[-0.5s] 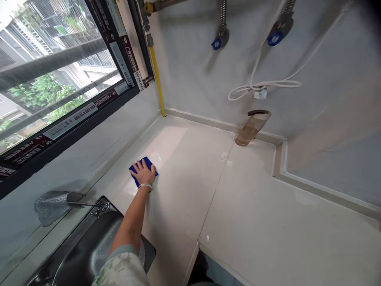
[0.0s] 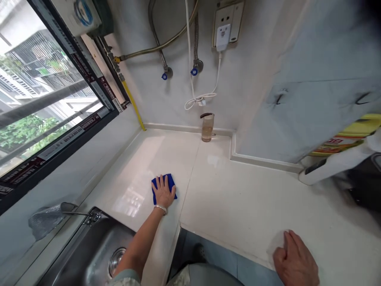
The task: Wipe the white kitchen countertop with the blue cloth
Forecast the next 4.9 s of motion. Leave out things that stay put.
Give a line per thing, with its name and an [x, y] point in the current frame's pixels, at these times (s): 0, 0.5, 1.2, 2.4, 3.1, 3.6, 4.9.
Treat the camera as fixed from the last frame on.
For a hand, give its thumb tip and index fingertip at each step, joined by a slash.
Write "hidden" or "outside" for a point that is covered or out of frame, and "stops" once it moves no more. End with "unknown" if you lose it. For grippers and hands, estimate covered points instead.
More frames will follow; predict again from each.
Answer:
blue cleaning cloth: [164, 189] [170, 229] [147, 206] [274, 213] [254, 216] [253, 213] [346, 214]
left hand: [174, 186]/[167, 176] [181, 232]/[175, 213] [156, 198]/[147, 192] [292, 228]/[301, 209] [235, 202]/[242, 193] [198, 181]/[194, 171] [205, 179]/[195, 170]

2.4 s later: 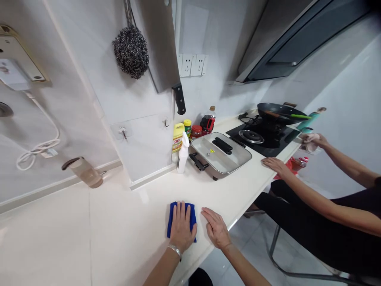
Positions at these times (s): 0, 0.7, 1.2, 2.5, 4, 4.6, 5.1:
blue cleaning cloth: [182, 221] [173, 242] [171, 240] [203, 184] [164, 238] [227, 209] [236, 203]
left hand: [193, 224]/[189, 205] [155, 247]/[155, 229] [105, 267]/[95, 253] [114, 253]/[96, 251] [113, 251]/[96, 248] [113, 260]/[100, 253] outside
right hand: [211, 224]/[201, 212] [211, 224]/[202, 213] [169, 253]/[165, 234] [200, 192]/[200, 181] [168, 256]/[156, 233] [232, 216]/[224, 203] [236, 210]/[232, 198]

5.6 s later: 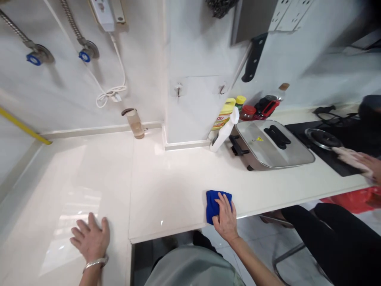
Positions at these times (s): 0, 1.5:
blue cleaning cloth: [218, 207] [227, 198]
right hand: [218, 216]/[215, 201] [226, 205]/[226, 191]

